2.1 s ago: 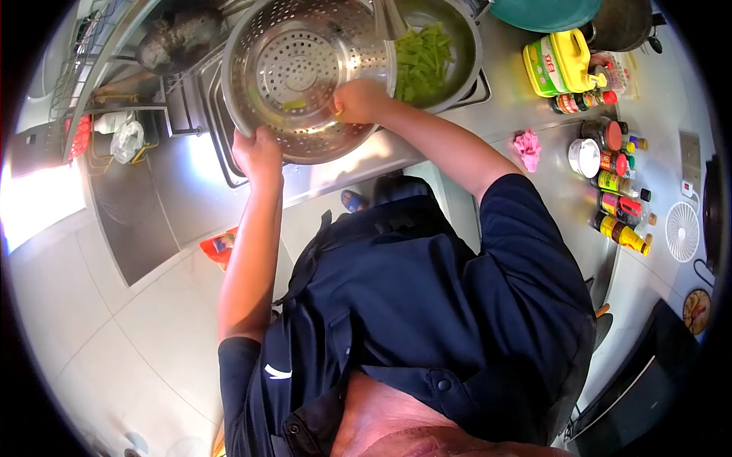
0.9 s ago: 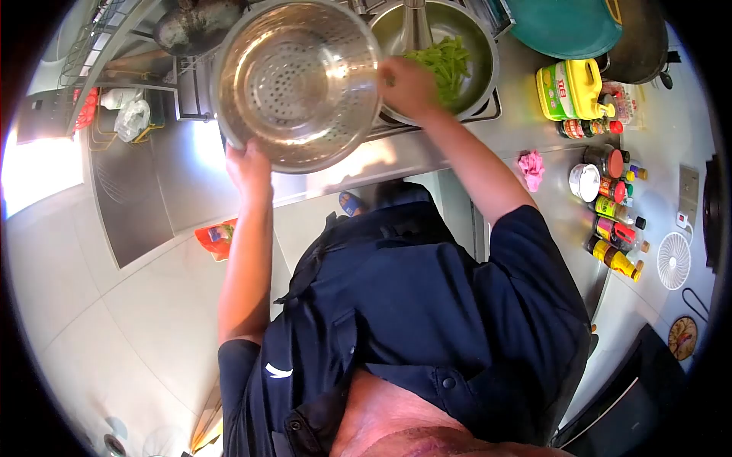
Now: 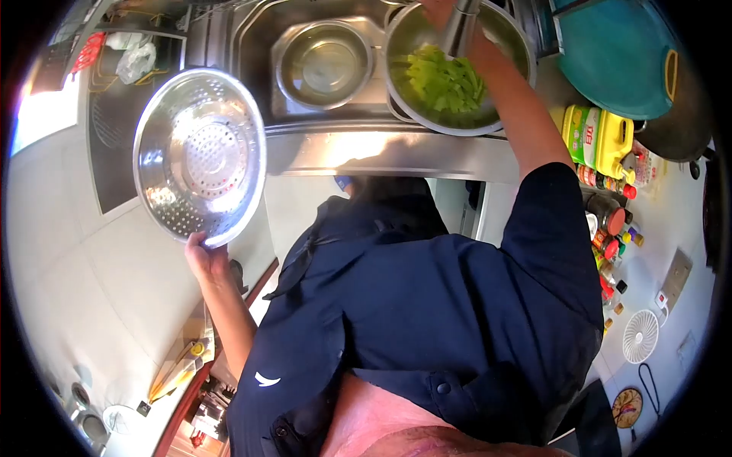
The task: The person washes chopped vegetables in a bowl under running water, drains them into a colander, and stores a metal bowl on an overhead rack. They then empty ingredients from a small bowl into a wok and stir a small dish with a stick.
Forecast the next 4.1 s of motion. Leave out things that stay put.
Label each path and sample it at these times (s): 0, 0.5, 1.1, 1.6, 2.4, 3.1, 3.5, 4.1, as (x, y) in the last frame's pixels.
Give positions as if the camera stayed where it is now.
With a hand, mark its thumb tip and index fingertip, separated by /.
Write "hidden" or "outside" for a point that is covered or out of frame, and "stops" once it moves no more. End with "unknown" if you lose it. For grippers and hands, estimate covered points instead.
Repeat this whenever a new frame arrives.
perforated steel colander: (200, 158) (211, 147) (211, 128) (212, 135) (224, 137) stops
chopped green vegetables: (444, 80) (443, 71) (428, 70) (424, 67) (419, 65) (419, 58) (421, 66) (421, 66)
left hand: (205, 230)/(207, 213) (207, 224)/(211, 206) (193, 201)/(199, 185) (197, 205)/(202, 191) (207, 213)/(211, 201) stops
right hand: (423, 17)/outside (437, 89)/(441, 64) (412, 77)/(432, 52) (428, 93)/(445, 64) (426, 86)/(417, 53) (421, 60)/(432, 25) (430, 82)/(428, 50) (402, 67)/(401, 38)

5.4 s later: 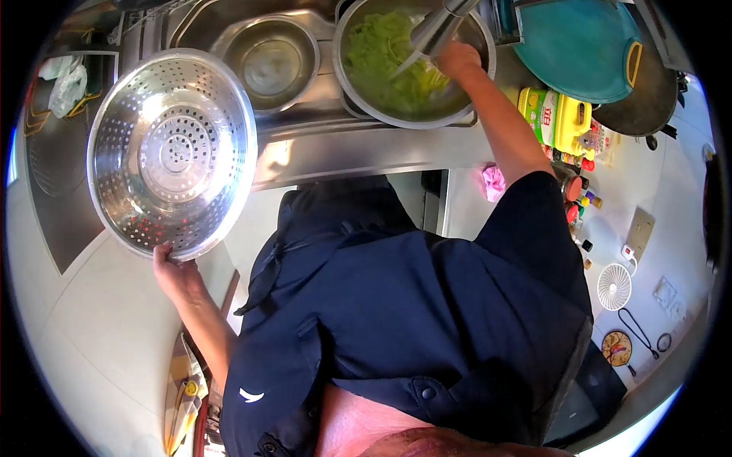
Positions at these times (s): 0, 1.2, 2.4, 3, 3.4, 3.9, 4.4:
right hand: (441, 56)/(445, 56) (381, 38)/(397, 8) (380, 77)/(364, 52) (370, 45)/(381, 12) (378, 52)/(390, 18) (414, 68)/(421, 41) (403, 80)/(407, 72)

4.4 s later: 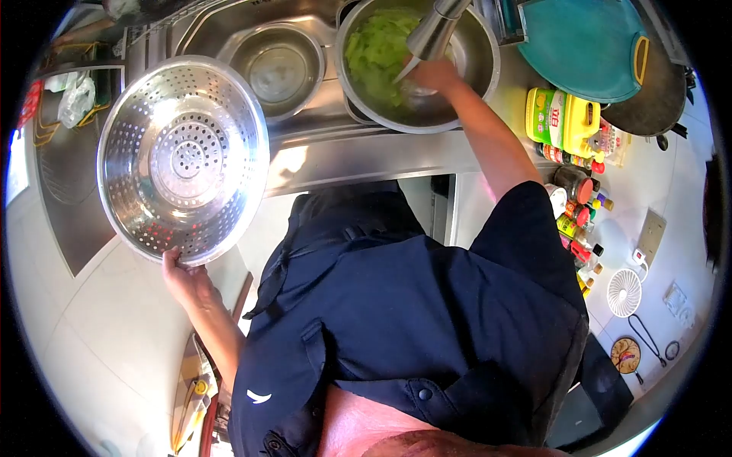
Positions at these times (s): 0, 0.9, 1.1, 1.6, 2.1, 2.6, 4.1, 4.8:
perforated steel colander: (183, 160) (167, 171) (161, 179) (166, 175) (167, 176) (170, 175) (162, 172) (173, 161)
chopped green vegetables: (383, 55) (386, 56) (387, 59) (385, 54) (390, 57) (401, 66) (394, 63) (389, 69)
left hand: (175, 247)/(176, 236) (170, 249)/(168, 234) (171, 255)/(169, 240) (171, 253)/(171, 238) (172, 255)/(174, 236) (176, 257)/(175, 240) (165, 249)/(164, 225) (171, 237)/(173, 215)
right hand: (409, 84)/(412, 76) (403, 86)/(391, 53) (406, 91)/(388, 62) (399, 86)/(381, 59) (385, 76)/(381, 56) outside (417, 85)/(429, 73) (475, 106)/(512, 106)

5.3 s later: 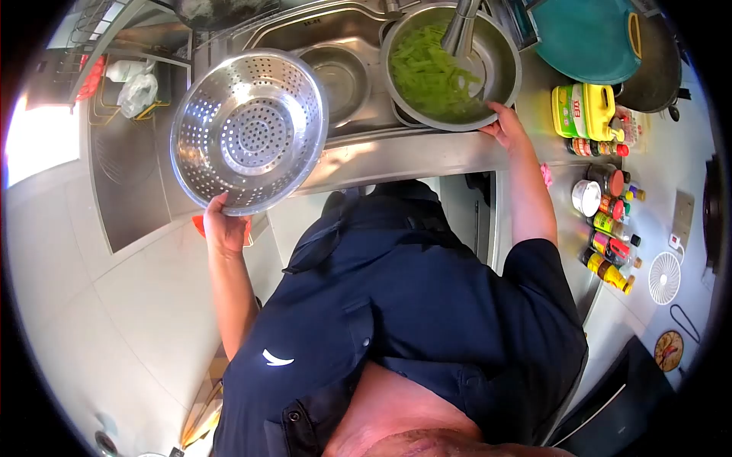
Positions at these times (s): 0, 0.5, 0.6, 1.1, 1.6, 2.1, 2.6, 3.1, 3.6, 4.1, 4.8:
perforated steel colander: (249, 133) (252, 128) (252, 126) (253, 107) (271, 96) (270, 94) (284, 88) (292, 93) (268, 100) (279, 93) (274, 99)
large steel bowl: (451, 66) (454, 70) (457, 74) (433, 123) (374, 116) (350, 86) (347, 64) (285, 69) (292, 78) (287, 77) (267, 84)
chopped green vegetables: (429, 73) (434, 74) (434, 76) (395, 123) (332, 117) (308, 93) (290, 89) (304, 97) (290, 98) (297, 93) (289, 96)
left hand: (224, 195)/(234, 187) (231, 190)/(237, 181) (231, 186)/(236, 178) (229, 151)/(235, 141) (253, 132)/(255, 119) (254, 128)/(250, 110) (264, 115)/(254, 101) (269, 115)/(263, 104) (248, 130)/(257, 120) (253, 128)/(263, 119) (250, 137)/(256, 123)
right hand: (488, 102)/(480, 102) (493, 113)/(489, 111) (495, 123)/(492, 124) (460, 188)/(455, 182) (410, 181)/(407, 174) (383, 135)/(384, 130) (371, 105)/(403, 77) (337, 125)/(350, 80) (348, 142)/(385, 96) (359, 143)/(384, 97) (357, 144)/(381, 93)

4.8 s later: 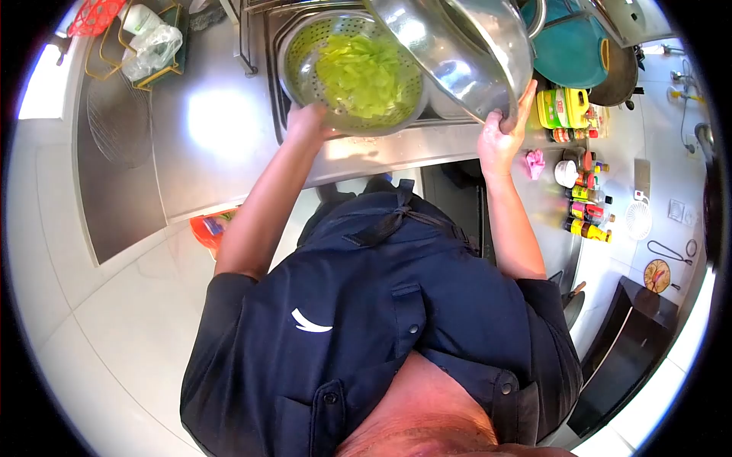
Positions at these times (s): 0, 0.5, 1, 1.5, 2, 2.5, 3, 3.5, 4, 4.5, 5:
perforated steel colander: (353, 73) (351, 73) (347, 81) (340, 76) (354, 76) (369, 65) (375, 70) (381, 66) (388, 68) (390, 66) (395, 58)
large steel bowl: (455, 48) (492, 69) (590, 144) (539, 129) (496, 130) (373, 157) (260, 162) (257, 154) stops
chopped green vegetables: (361, 75) (355, 78) (354, 81) (354, 74) (368, 75) (376, 69) (384, 77) (388, 74) (390, 67) (394, 62) (405, 56)
left hand: (321, 109)/(320, 97) (316, 113)/(316, 104) (310, 119)/(312, 115) (304, 127)/(309, 120) (316, 124)/(314, 115) (304, 105)/(310, 101) (315, 111)/(323, 107) (343, 112)/(341, 108) (351, 120)/(347, 116) (357, 122)/(349, 114) (356, 126)/(351, 120)
right hand: (497, 113)/(535, 82) (514, 138)/(525, 128) (557, 199)/(563, 196) (545, 177)/(544, 172) (527, 172)/(520, 170) (438, 174)/(427, 178) (329, 145)/(325, 148) (452, 76)/(433, 76) (455, 68)/(450, 65) (458, 69)/(451, 66) (468, 69)/(461, 63)

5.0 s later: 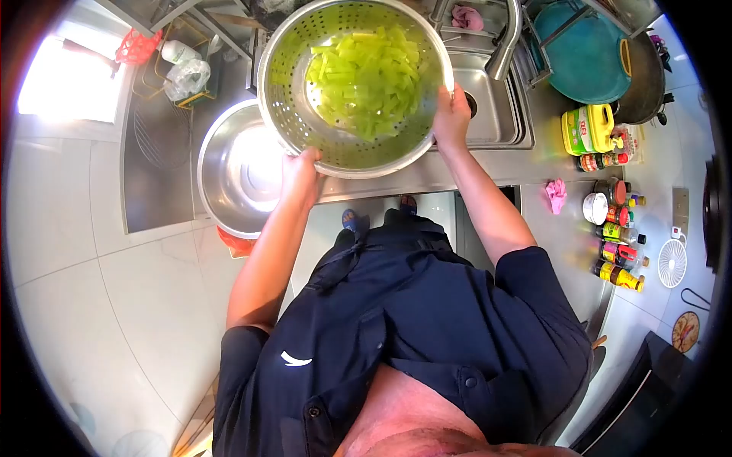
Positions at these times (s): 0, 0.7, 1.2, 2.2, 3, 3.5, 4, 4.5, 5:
perforated steel colander: (356, 86) (353, 96) (356, 95) (367, 112) (310, 123) (229, 182) stops
chopped green vegetables: (366, 82) (366, 97) (363, 100) (378, 116) (326, 122) (240, 178) (241, 184) stops
left hand: (317, 150)/(317, 144) (319, 155)/(320, 144) (322, 153)/(324, 140) (328, 157)/(335, 151) (258, 179)/(266, 164) (207, 239)/(210, 229) (200, 227)/(206, 221) (197, 218)/(204, 215) (196, 221)/(201, 218)
right hand: (442, 88)/(437, 82) (432, 87)/(433, 83) (439, 86)/(438, 76) (442, 111)/(443, 103) (451, 106)/(441, 99) (446, 131)/(436, 130) (438, 124)/(429, 124) (438, 127)/(430, 127) (430, 131)/(423, 130)

